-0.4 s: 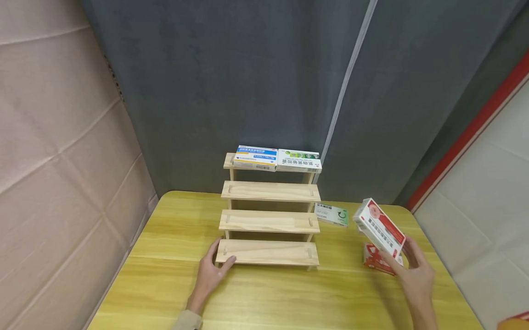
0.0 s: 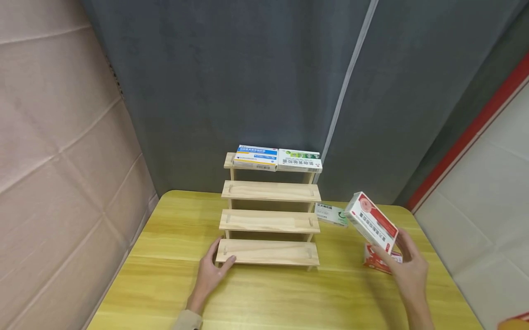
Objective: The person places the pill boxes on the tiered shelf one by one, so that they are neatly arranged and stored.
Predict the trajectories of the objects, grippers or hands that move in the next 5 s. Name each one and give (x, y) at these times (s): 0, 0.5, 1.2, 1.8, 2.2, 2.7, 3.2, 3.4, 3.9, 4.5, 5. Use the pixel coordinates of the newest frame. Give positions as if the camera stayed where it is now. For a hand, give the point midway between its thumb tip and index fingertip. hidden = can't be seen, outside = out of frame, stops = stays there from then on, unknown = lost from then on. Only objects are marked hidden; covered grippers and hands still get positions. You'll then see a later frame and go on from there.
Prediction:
red and white pill box: (371, 222) (361, 218) (340, 211) (321, 207) (313, 204) (303, 202) (294, 199) (288, 199) (279, 196) (268, 190) (257, 187)
right hand: (388, 239) (379, 233) (361, 223) (343, 215) (334, 212) (323, 208) (314, 205) (307, 204) (297, 200) (284, 193) (274, 187)

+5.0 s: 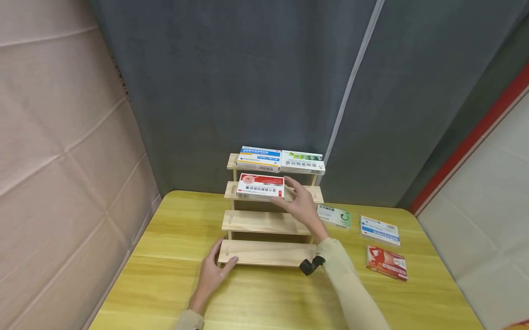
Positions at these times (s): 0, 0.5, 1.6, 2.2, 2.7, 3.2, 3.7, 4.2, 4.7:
right hand: (277, 188) (271, 187) (281, 193) (293, 199) (308, 204) (326, 208) (345, 216) (358, 222) (370, 232)

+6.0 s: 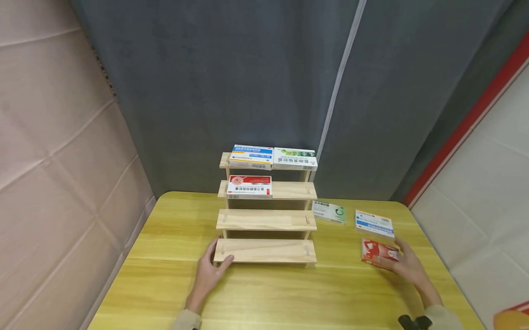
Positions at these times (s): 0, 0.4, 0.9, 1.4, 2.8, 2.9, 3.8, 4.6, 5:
red pill box: (380, 254) (380, 254) (381, 253) (380, 253) (378, 243) (379, 242) (375, 227) (363, 215) (356, 210)
right hand: (390, 251) (388, 257) (393, 260) (395, 261) (392, 253) (392, 252) (388, 237) (377, 226) (370, 219)

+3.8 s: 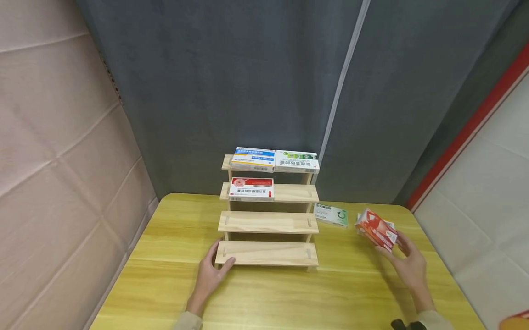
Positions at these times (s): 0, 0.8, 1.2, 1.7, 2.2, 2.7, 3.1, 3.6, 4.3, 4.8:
red pill box: (377, 230) (366, 218) (358, 212) (346, 206) (335, 202) (325, 200) (317, 196) (309, 193) (301, 191) (297, 192)
right hand: (390, 241) (379, 229) (372, 222) (360, 215) (349, 209) (340, 206) (333, 203) (324, 198) (314, 194) (310, 193)

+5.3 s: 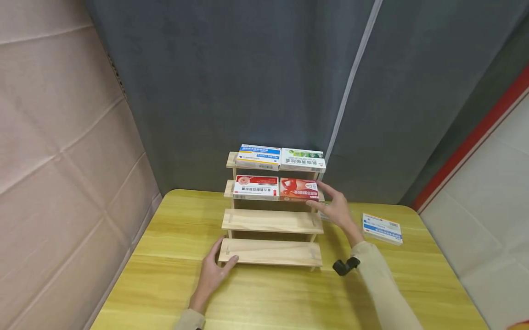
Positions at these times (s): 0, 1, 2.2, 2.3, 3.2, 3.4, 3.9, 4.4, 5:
white pill box with green ring logo: (325, 214) (325, 214) (325, 214) (325, 214) (336, 207) (337, 208) (339, 210) (343, 208) (354, 203)
right hand: (313, 192) (338, 196) (342, 207) (342, 208) (341, 217) (342, 219) (345, 221) (351, 218) (361, 213)

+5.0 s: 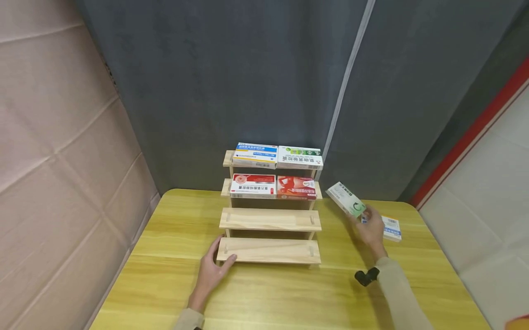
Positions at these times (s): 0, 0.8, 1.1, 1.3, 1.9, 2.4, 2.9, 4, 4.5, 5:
white pill box with green ring logo: (345, 201) (352, 190) (355, 187) (353, 183) (345, 181) (333, 186) (316, 192) (274, 211) (261, 218) (253, 218)
right hand: (359, 211) (364, 204) (366, 202) (366, 200) (358, 199) (347, 202) (334, 206) (292, 217) (277, 221) (268, 220)

